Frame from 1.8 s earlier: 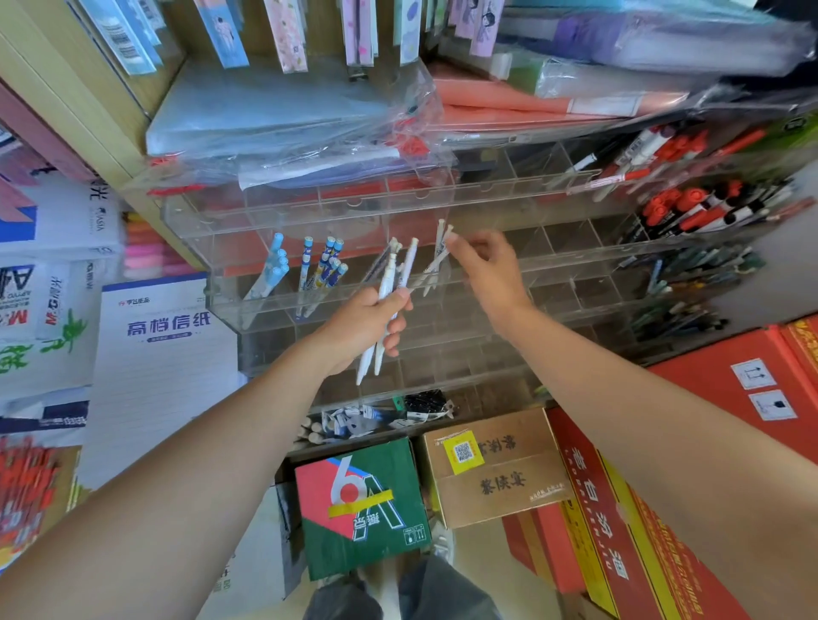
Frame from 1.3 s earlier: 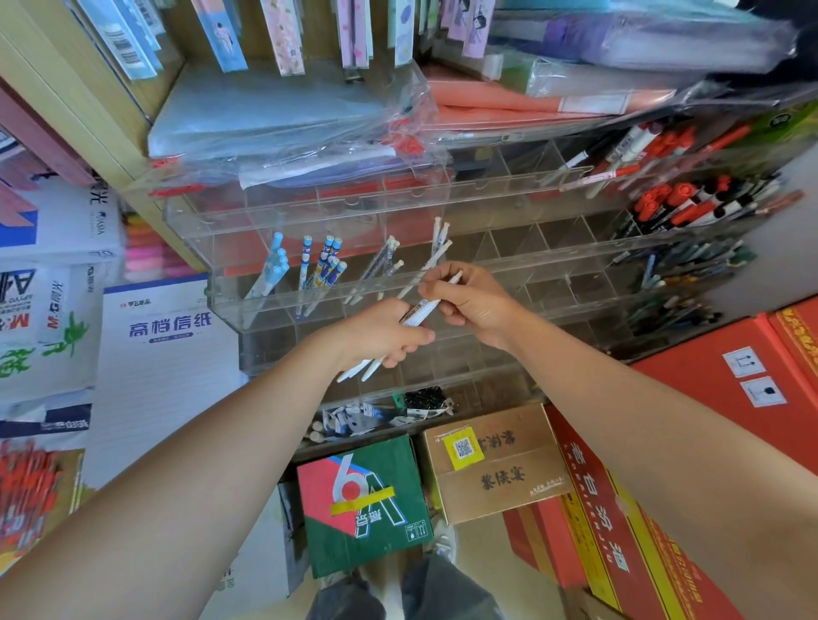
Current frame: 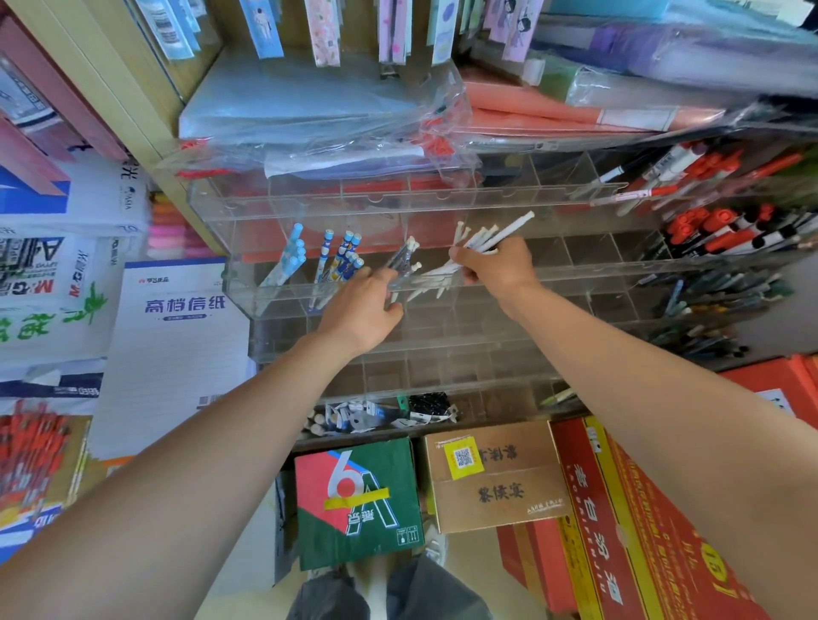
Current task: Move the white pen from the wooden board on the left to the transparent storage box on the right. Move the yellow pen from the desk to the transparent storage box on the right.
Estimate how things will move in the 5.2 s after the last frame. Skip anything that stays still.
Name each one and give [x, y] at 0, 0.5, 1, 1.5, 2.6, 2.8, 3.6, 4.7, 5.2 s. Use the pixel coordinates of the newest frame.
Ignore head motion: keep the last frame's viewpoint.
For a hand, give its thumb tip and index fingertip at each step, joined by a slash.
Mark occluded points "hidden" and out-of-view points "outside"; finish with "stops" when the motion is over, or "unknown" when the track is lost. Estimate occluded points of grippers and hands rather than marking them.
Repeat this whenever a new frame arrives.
bunch of white pens: [470, 253] [443, 277] stops
white pens with pale pink clear caps: hidden hidden hidden outside outside outside outside [111, 494] [122, 488]
left hand: [400, 299]/[398, 267] [397, 305]/[396, 276] [144, 390]/[146, 420] outside outside outside outside [92, 459]/[73, 466] [104, 461]/[70, 473]
right hand: [455, 249]/[466, 256] [456, 265]/[483, 250] [188, 386]/[185, 399] outside outside outside outside [107, 473]/[105, 473] [119, 467]/[113, 467]

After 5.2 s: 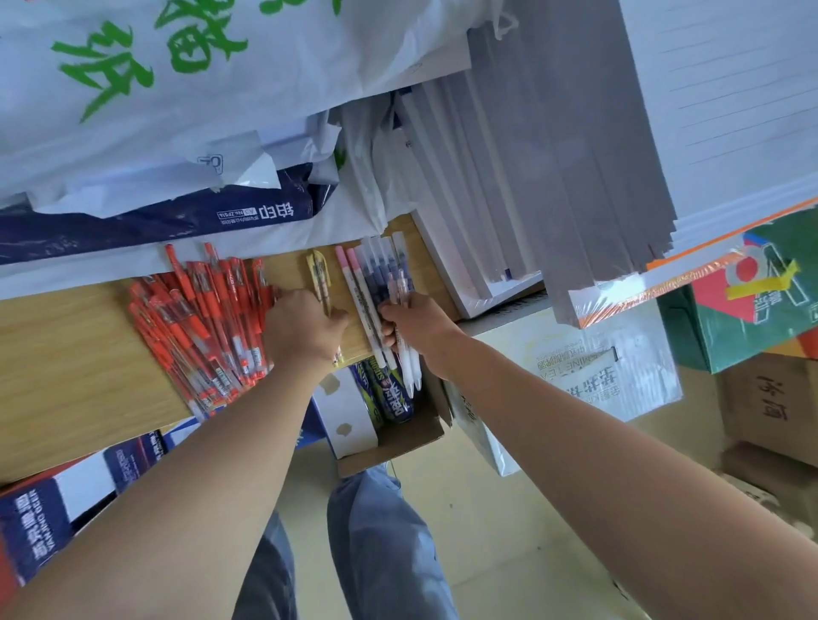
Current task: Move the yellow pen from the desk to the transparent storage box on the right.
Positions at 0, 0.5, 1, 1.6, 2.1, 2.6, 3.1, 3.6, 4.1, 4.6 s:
white pens with pale pink clear caps: [406, 337] [399, 334] [307, 350] outside outside outside outside outside outside outside
yellow pens: [323, 294] [306, 292] [259, 352] outside outside outside outside hidden hidden hidden
left hand: [346, 312]/[321, 334] [317, 302]/[306, 320] [260, 373]/[276, 374] outside outside outside outside outside outside outside
right hand: [387, 312]/[384, 313] [382, 309]/[377, 310] [248, 322]/[265, 334] outside outside outside outside outside outside outside

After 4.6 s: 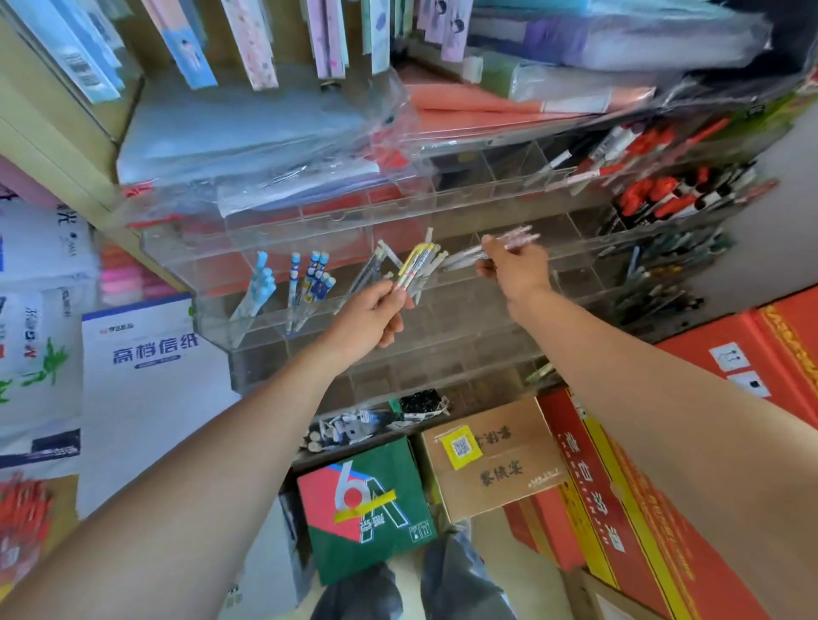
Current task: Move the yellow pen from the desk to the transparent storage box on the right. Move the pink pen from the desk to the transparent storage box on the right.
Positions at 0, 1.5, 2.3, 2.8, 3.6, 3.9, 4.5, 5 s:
white pens with pale pink clear caps: [488, 249] [472, 256] stops
yellow pens: [408, 276] [518, 247] stops
white pens with bright pink caps: [101, 515] [101, 515] [101, 515] [101, 515] [101, 515] [101, 515] [88, 524] [70, 519]
left hand: [402, 293]/[412, 307] [448, 282]/[448, 264] [365, 352]/[382, 356] outside [24, 591]/[34, 591] [97, 560]/[104, 566] [80, 554]/[83, 562] [50, 544]/[65, 552]
right hand: [484, 239]/[488, 247] [519, 241]/[524, 245] [405, 332]/[399, 337] [30, 613]/outside [87, 540]/[107, 526] [122, 515]/[153, 489] [94, 510]/[112, 507] [50, 521]/[59, 530]

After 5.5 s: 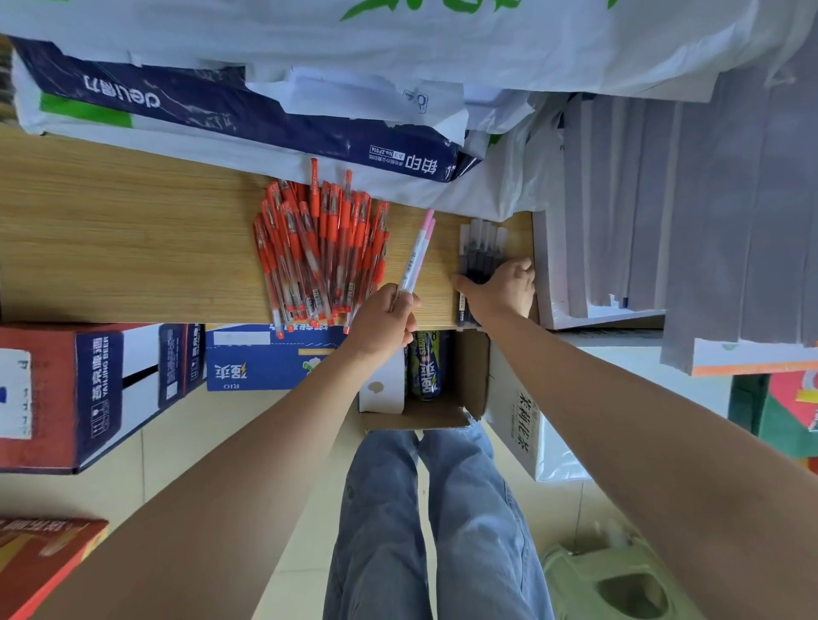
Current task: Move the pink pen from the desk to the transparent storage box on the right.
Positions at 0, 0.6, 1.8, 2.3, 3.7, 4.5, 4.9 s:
white pens with bright pink caps: [415, 265] [415, 262] outside outside outside outside outside
bunch of dark blue pens with frosted caps: [479, 266] [473, 278] outside outside outside outside outside
left hand: [406, 291]/[418, 306] [406, 292]/[416, 304] outside outside outside outside outside
right hand: [452, 273]/[510, 265] [457, 276]/[481, 276] outside outside outside outside outside

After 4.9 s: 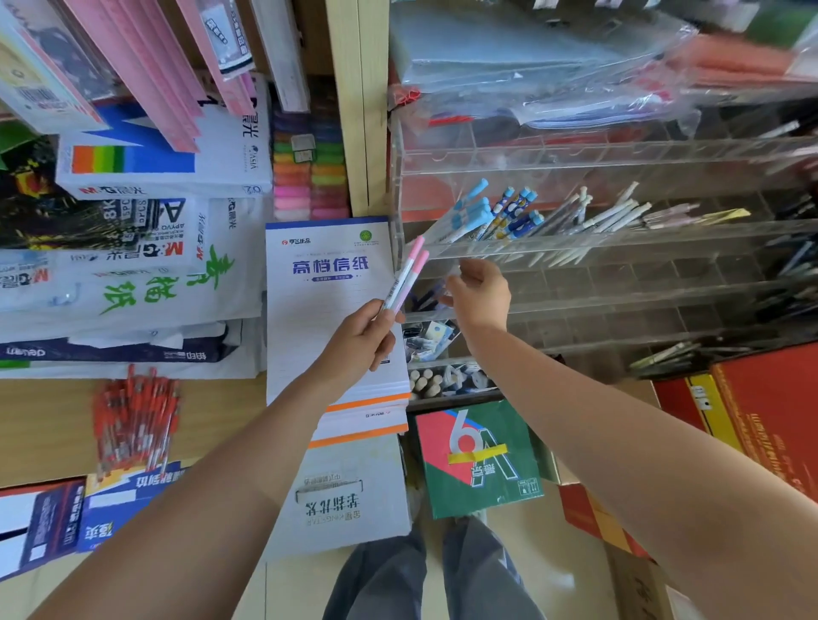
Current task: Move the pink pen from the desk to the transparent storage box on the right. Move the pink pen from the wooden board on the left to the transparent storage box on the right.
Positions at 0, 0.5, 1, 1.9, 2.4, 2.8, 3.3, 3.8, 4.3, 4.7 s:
white pens with bright pink caps: [404, 281] [523, 275] [756, 255] [745, 214] [764, 210] stops
left hand: [393, 308]/[403, 321] [506, 298]/[513, 317] [695, 270]/[690, 236] [686, 263]/[702, 209] [678, 263]/[682, 241] [485, 348]/[482, 354] [76, 532]/[88, 538] outside outside outside
right hand: [452, 277]/[458, 263] [518, 272]/[515, 282] [792, 235]/[779, 245] [765, 208]/[767, 212] [727, 253]/[723, 252] [509, 333]/[506, 343] [122, 485]/[105, 502] [6, 476]/outside outside outside

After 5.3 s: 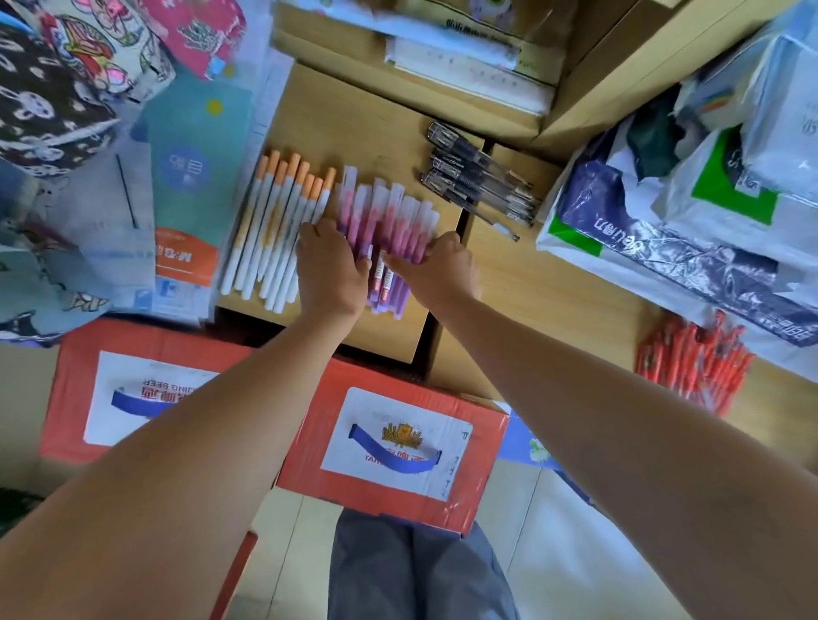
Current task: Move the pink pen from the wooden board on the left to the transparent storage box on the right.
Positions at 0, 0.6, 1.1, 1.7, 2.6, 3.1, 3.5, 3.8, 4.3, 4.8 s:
bunch of pink-purple gradient pens: [358, 230] [366, 237] [345, 240] [385, 288] outside outside outside outside outside outside
small bunch of pink-purple gradient pens: [413, 256] [415, 254] [426, 253] [480, 303] outside outside outside outside outside outside
left hand: [364, 252]/[333, 227] [365, 249]/[335, 239] [341, 246]/[329, 241] [396, 304]/[415, 295] outside outside outside outside outside outside
right hand: [385, 250]/[437, 245] [389, 253]/[411, 259] [418, 250]/[422, 260] [466, 281]/[459, 296] outside outside outside outside outside outside

